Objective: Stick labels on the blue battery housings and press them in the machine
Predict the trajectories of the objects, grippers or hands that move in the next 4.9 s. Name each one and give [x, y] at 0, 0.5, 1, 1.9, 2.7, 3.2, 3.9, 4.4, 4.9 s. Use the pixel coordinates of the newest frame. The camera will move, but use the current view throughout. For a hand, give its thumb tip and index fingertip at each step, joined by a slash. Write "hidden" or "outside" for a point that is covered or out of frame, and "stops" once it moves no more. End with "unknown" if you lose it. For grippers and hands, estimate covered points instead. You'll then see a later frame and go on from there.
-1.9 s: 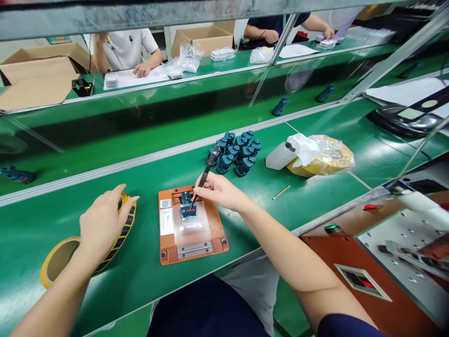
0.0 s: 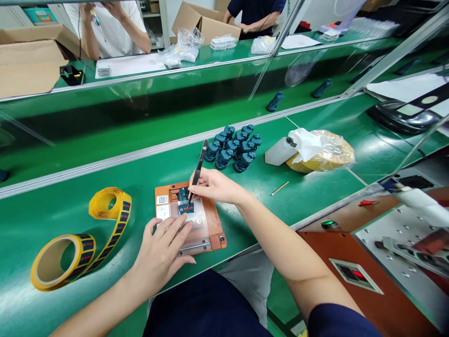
black tweezers: [198, 173] [198, 170] [235, 190] [244, 196] stops
clear hinged jig cover: [192, 227] [192, 227] [203, 281] [198, 279] [197, 285] stops
blue battery housing: [184, 199] [184, 199] [184, 199] [184, 199] [184, 197] [195, 197] [183, 204] [186, 200] [192, 198]
left hand: [194, 252]/[193, 223] [191, 251]/[192, 215] [186, 278]/[199, 292] [180, 281]/[195, 275] [180, 187]/[182, 173] [192, 189]/[194, 172] [189, 182]/[182, 189] [186, 182]/[182, 189] [195, 188]/[191, 178]
right hand: [187, 190]/[191, 186] [190, 181]/[195, 179] [241, 198]/[236, 192] [196, 218]/[184, 213] [181, 221]/[188, 195] [198, 206]/[198, 202] [196, 204]/[181, 212] [184, 217]/[184, 199] [195, 221]/[198, 193]

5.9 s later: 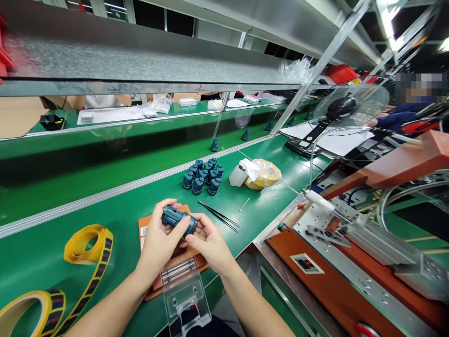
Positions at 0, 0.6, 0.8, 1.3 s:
blue battery housing: [179, 220] [189, 214] [188, 215] [183, 218]
left hand: [188, 218]/[176, 202] [191, 222]/[184, 196] stops
right hand: [186, 237]/[186, 219] [189, 233]/[198, 212] [194, 231]/[199, 214] [194, 234]/[195, 215]

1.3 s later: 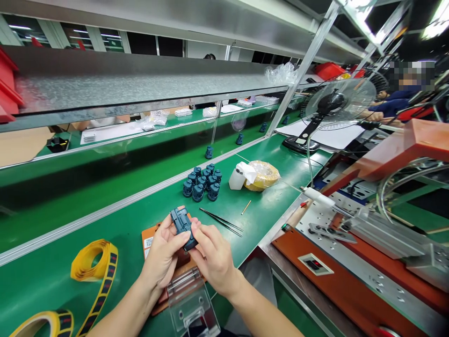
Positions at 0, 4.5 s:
right hand: [194, 243]/[192, 223] outside

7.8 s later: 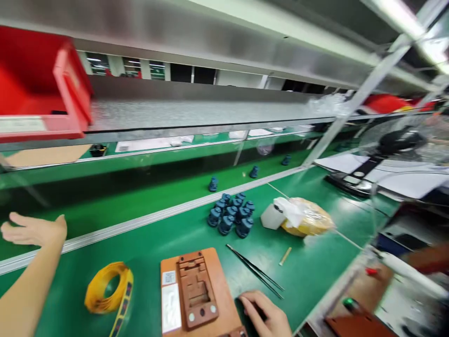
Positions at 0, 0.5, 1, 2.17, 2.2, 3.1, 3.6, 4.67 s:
black tweezers: [254, 270] [254, 270] [254, 270] [254, 270] [254, 270] [248, 266] [248, 267] [236, 251]
coil of empty yellow backing paper: [107, 287] [107, 287] [107, 287] [107, 287] [107, 287] [107, 287] [107, 287] [122, 266]
clear hinged jig cover: hidden hidden hidden outside outside [203, 313] stops
blue battery housing: [213, 184] [219, 182] [212, 192] [197, 284] [197, 285] [195, 281] stops

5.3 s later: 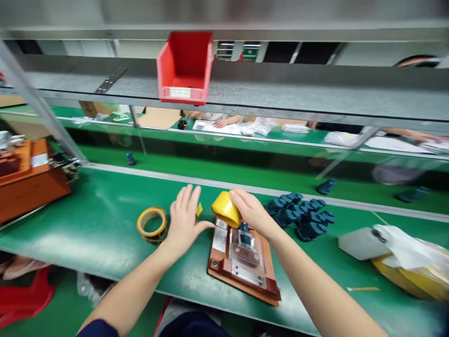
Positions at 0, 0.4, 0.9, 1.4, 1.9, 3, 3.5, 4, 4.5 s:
black tweezers: [289, 248] [289, 248] [292, 254] [296, 261] [294, 257] [246, 195] [245, 193] [245, 197] [276, 220]
yellow label roll: [152, 225] [152, 225] [152, 225] [159, 216] [170, 220] [173, 216] stops
coil of empty yellow backing paper: [226, 209] outside hidden hidden hidden hidden hidden hidden hidden
dark label with red lettering: hidden hidden hidden hidden hidden [212, 195] [219, 199] [229, 199] [263, 231]
left hand: [208, 219]/[199, 191] [154, 320]/[165, 305] [144, 301]/[141, 293] [175, 223]/[178, 211] [223, 189]/[217, 187] [210, 196]/[204, 198] [213, 202]/[208, 204] [219, 204]/[212, 206] [224, 218]/[225, 210]
right hand: [232, 192]/[234, 204] [180, 265]/[176, 255] [267, 246]/[267, 245] [303, 275]/[307, 264] [312, 270]/[308, 265] [242, 190]/[240, 188] [241, 189]/[240, 190] [245, 193]/[243, 194] [275, 220]/[273, 222]

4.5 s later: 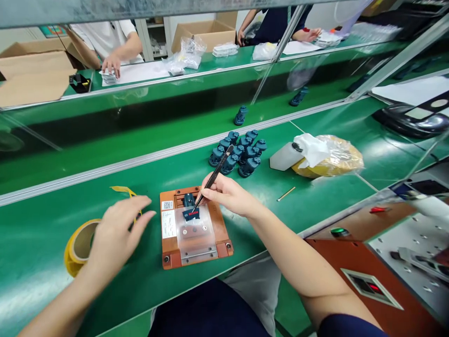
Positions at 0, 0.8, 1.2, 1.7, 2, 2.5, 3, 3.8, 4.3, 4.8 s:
black tweezers: [213, 178] [216, 182] [216, 183] [217, 183] [214, 183] [211, 181] [210, 179] [247, 190] [249, 202] [249, 202]
clear hinged jig cover: [195, 232] [195, 232] [195, 232] [195, 232] [195, 232] [195, 232] [195, 232] [199, 237] [205, 288] [205, 285]
left hand: [152, 215]/[152, 202] [197, 258]/[201, 239] [196, 258]/[201, 239] [197, 257]/[201, 239] [197, 257]/[201, 239] [199, 259]/[201, 235] [204, 258]/[201, 228] [194, 251]/[184, 230] [182, 299]/[203, 293] [187, 281]/[203, 274]
right hand: [202, 192]/[205, 189] [204, 192]/[207, 193] [203, 193]/[206, 192] [204, 195]/[207, 194] [203, 194]/[206, 192] [200, 193]/[203, 191] [198, 192]/[202, 190] [243, 198]/[240, 191] [216, 224]/[201, 217] [200, 222]/[188, 219]

